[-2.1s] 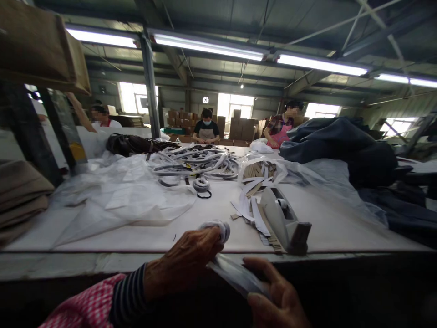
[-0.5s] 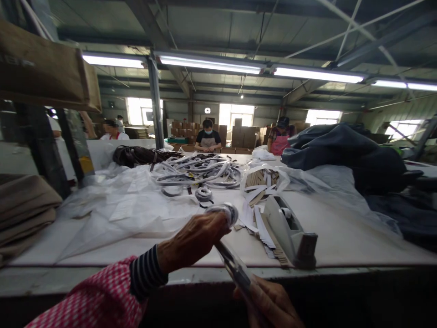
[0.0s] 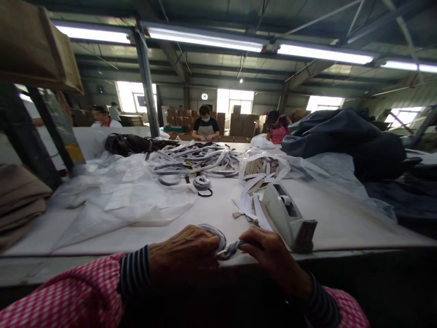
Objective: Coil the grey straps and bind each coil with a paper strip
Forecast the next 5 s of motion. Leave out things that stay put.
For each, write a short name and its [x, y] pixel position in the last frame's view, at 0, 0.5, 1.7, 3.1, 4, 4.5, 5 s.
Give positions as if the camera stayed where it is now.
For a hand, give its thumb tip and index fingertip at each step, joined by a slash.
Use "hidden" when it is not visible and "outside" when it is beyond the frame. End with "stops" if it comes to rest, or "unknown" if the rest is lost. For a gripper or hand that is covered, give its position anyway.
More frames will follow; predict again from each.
grey strap in clear plastic wrap: [215, 240] [216, 238] [207, 232] [206, 220] [179, 226] [177, 220] [187, 220]
white and brown paper strip: hidden hidden hidden hidden hidden [235, 201] [203, 231]
left hand: [217, 260]/[210, 258] [214, 259]/[223, 252] [207, 250]/[219, 237] [209, 235]/[209, 232] [183, 213]/[180, 226] [173, 207]/[181, 218] [182, 206]/[193, 211]
right hand: [239, 246]/[240, 247] [229, 250]/[216, 237] unknown

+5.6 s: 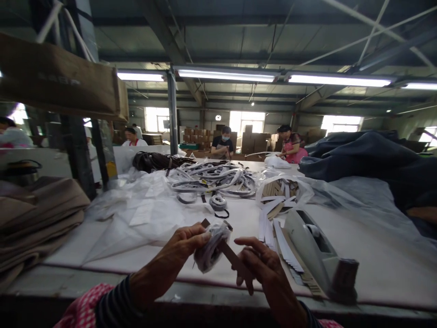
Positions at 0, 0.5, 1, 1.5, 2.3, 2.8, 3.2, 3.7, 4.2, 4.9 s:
grey strap in clear plastic wrap: [212, 246] [212, 246] [218, 248] [214, 253] [213, 243] [217, 244] [218, 246] [224, 236] [231, 227] [227, 232]
white and brown paper strip: [231, 255] [226, 257] [222, 256] [220, 251] hidden hidden [223, 254] [221, 235] [235, 233] [230, 233]
left hand: [212, 232]/[212, 247] [216, 232]/[214, 245] [223, 266]/[225, 265] [217, 260]/[216, 251] [223, 262]/[225, 256] [222, 261]/[218, 262] [222, 258]/[219, 260] [223, 237]/[220, 242] [232, 237]/[233, 234] [228, 237]/[228, 235]
right hand: [243, 247]/[234, 242] [235, 269]/[225, 270] [226, 262]/[223, 270] [225, 254]/[219, 248] [225, 251]/[221, 259] [223, 260]/[224, 266] [233, 270]/[223, 263] [238, 260]/[221, 228] [291, 246]/[281, 230] [341, 249]/[345, 259]

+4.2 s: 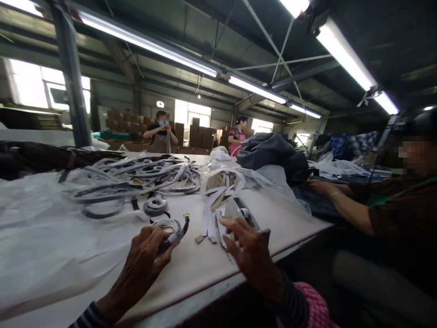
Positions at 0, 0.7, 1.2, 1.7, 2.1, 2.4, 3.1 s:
grey strap in clear plastic wrap: [168, 233] [165, 239] [161, 241] [164, 249] [177, 262] [173, 265] [176, 269]
white and brown paper strip: [173, 239] [168, 240] [166, 239] [171, 246] [182, 262] [178, 263] [180, 269]
piece of clear tape: hidden hidden [269, 247] [266, 259] [192, 266] [182, 265] [181, 270]
left hand: [169, 245]/[171, 240] [166, 246]/[166, 242] [167, 245]/[162, 242] [170, 256]/[168, 262] [181, 268]/[180, 272] [179, 270]/[178, 274] [179, 274]/[182, 279]
right hand: [227, 236]/[219, 223] [261, 224]/[263, 231] [269, 243]/[272, 253] [268, 268]/[269, 274] [191, 265]/[196, 285] [183, 265]/[194, 284] [178, 281]/[173, 285]

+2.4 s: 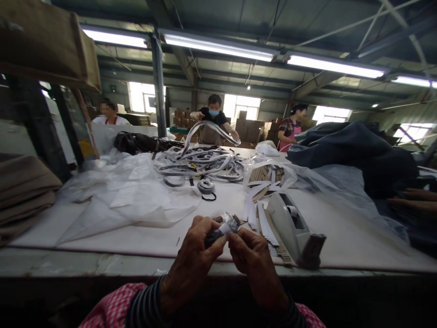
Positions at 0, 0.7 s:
right hand: [229, 232]/[236, 251] [225, 242]/[220, 244]

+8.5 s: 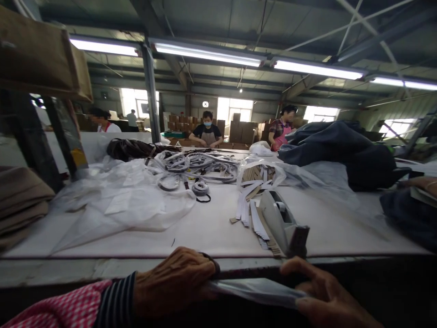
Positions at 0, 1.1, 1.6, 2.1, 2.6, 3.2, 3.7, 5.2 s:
grey strap in clear plastic wrap: [229, 284] [227, 239] [219, 256] [210, 231] [208, 251] [210, 199] [203, 229] [205, 233]
left hand: [216, 294]/[203, 286] [232, 244]/[227, 252] [228, 228]/[231, 260] [218, 246]/[212, 251] [211, 219]/[221, 247] [219, 209]/[217, 211] [214, 253]/[201, 243] [196, 249]/[205, 241]

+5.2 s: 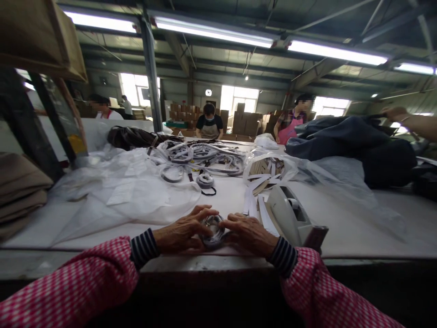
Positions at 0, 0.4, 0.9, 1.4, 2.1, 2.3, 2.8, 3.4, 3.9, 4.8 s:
grey strap in clear plastic wrap: [212, 230] [214, 220] [214, 223] [194, 213] [195, 217] [197, 218] [189, 215] [199, 220] [205, 220] [208, 221]
white and brown paper strip: hidden hidden hidden hidden hidden hidden [244, 201] [244, 203] [216, 222] [216, 230]
left hand: [204, 246]/[213, 239] [215, 238]/[223, 234] [214, 236]/[209, 239] [197, 210]/[191, 223] [197, 210]/[198, 218] [196, 210]/[201, 217] [187, 208]/[189, 221] [195, 209]/[204, 216] [205, 213]/[211, 220] [209, 210]/[208, 220]
right hand: [224, 238]/[219, 231] [213, 236]/[210, 232] [247, 205]/[246, 202] [243, 213]/[246, 213] [242, 209]/[246, 211] [239, 205]/[243, 202] [242, 206]/[245, 203] [246, 204]/[247, 208] [217, 227]/[223, 236] [229, 241]/[215, 237]

